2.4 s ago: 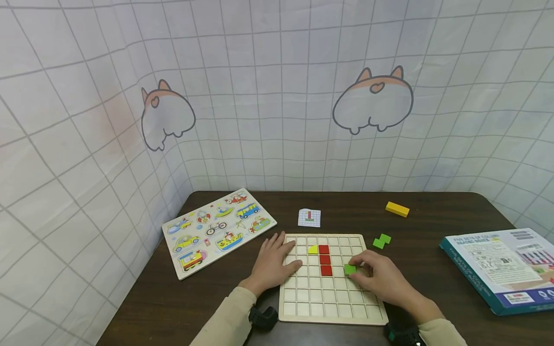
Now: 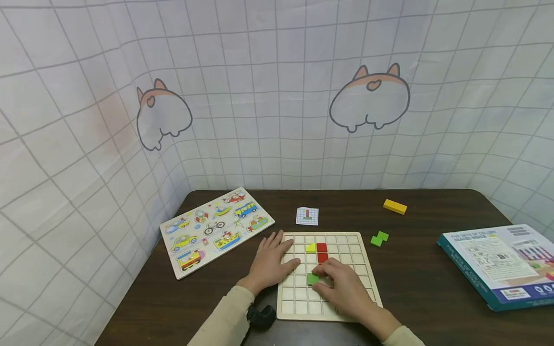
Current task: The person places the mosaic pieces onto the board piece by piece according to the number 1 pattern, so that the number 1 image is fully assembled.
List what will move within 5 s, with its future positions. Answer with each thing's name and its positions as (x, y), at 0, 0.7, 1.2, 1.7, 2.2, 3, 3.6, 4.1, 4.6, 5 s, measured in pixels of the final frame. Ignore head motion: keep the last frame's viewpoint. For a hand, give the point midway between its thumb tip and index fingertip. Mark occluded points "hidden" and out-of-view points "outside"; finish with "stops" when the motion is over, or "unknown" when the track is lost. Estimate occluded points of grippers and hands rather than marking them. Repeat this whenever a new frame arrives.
right hand: (310, 276) (312, 272) (331, 257) (355, 246) (370, 241) (376, 242) (373, 239) (373, 240) stops

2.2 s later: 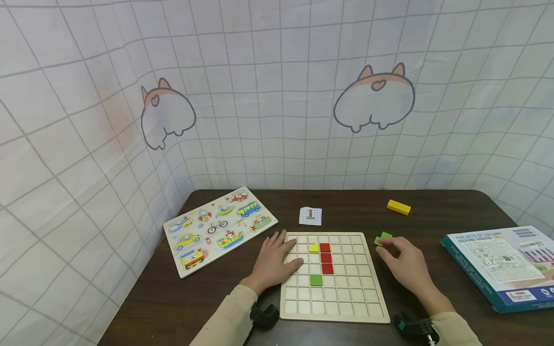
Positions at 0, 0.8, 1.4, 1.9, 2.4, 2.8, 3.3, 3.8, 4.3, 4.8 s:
green square mosaic tile: (379, 241) (379, 241) (379, 241) (379, 242) (377, 246) (377, 246) (376, 244) (365, 250) (348, 255) (334, 266)
right hand: (374, 242) (379, 243) (377, 239) (376, 240) (375, 244) (375, 244) (373, 241) (362, 247) (343, 253) (330, 265)

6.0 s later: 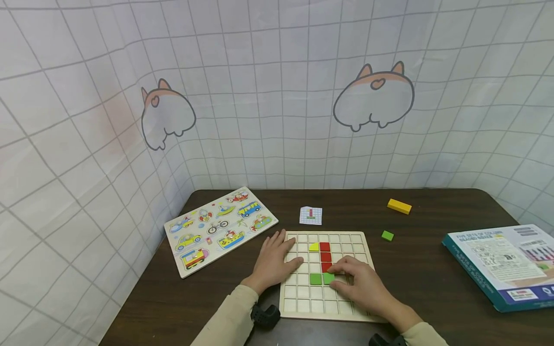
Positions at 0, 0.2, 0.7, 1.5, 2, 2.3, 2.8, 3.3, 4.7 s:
green square mosaic tile: (387, 235) (387, 235) (387, 235) (387, 235) (387, 235) (387, 235) (387, 235) (388, 235) (371, 248)
right hand: (325, 274) (325, 275) (326, 272) (352, 248) (370, 240) (376, 238) (386, 234) (385, 232) (366, 244)

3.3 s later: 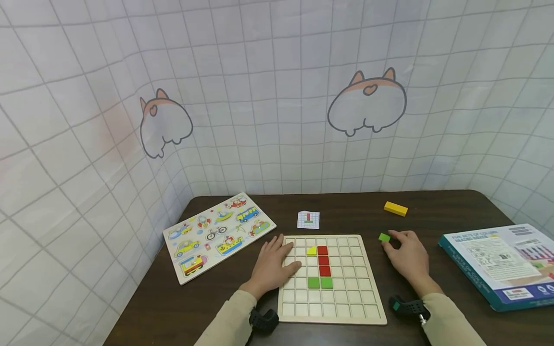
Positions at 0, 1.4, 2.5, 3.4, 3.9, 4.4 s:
green square mosaic tile: (384, 237) (368, 250) (345, 269) (339, 282) stops
right hand: (382, 234) (364, 247) (341, 265) (335, 277) stops

